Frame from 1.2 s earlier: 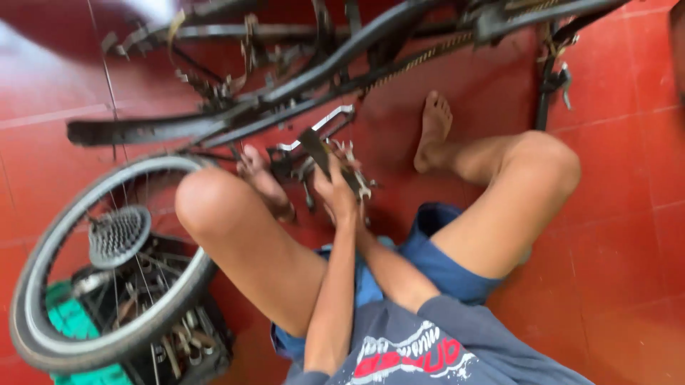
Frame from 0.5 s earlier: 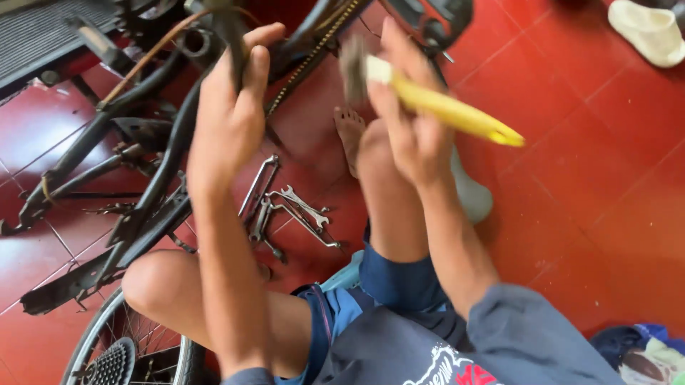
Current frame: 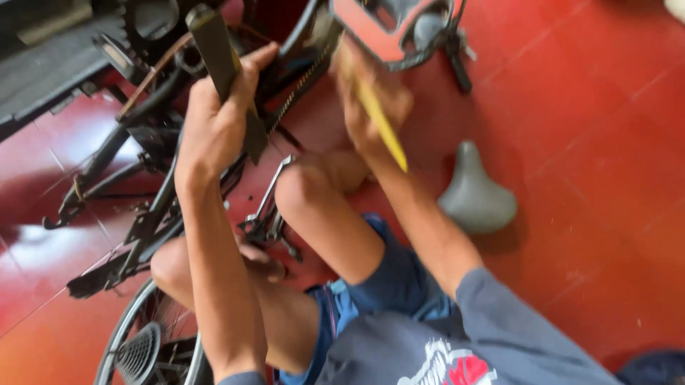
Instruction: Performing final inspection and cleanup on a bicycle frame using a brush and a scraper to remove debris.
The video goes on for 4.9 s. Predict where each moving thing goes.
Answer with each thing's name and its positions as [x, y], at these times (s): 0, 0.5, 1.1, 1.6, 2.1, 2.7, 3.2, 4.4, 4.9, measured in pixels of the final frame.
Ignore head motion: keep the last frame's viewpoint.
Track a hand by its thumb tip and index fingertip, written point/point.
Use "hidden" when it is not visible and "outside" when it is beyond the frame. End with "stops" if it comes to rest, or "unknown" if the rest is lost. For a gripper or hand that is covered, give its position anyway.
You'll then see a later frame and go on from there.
yellow-handled brush: [375, 110] [363, 71] [317, 17] [308, 48] [366, 78] [334, 98] [322, 105] [348, 91] [375, 145]
flat dark metal scraper: [228, 83] [227, 81] [222, 89] [231, 96] [234, 97] [233, 97] [237, 102] [235, 104] [242, 129]
left hand: [251, 68]/[272, 53] [250, 68]/[267, 43] [242, 67]/[267, 54] [247, 75]/[269, 55] [247, 74]/[269, 51] [247, 76]/[266, 50] [251, 81]/[266, 57] [246, 80]/[265, 53] [256, 121]/[267, 119]
right hand: [347, 78]/[351, 54] [330, 39]/[345, 18] [282, 66]/[316, 4] [278, 87]/[296, 45] [383, 58]/[352, 50] [321, 73]/[318, 50] [310, 83]/[301, 69] [325, 77]/[328, 66] [357, 147]/[349, 124]

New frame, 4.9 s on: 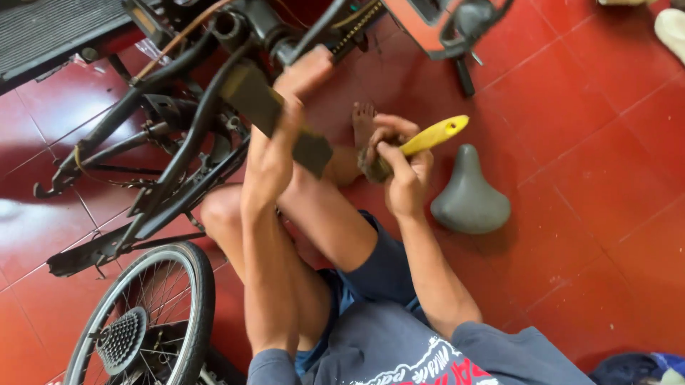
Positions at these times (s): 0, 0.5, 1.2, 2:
yellow-handled brush: [412, 145] [291, 214] [316, 251] [316, 251]
flat dark metal scraper: [276, 119] [210, 162] [317, 154] [177, 238]
left hand: [292, 111]/[302, 110] [187, 165]/[242, 126] [314, 153]/[303, 125] [153, 218]/[169, 197]
right hand: [383, 147]/[380, 124] [288, 225]/[285, 213] [327, 142]/[330, 139] [374, 15]/[365, 35]

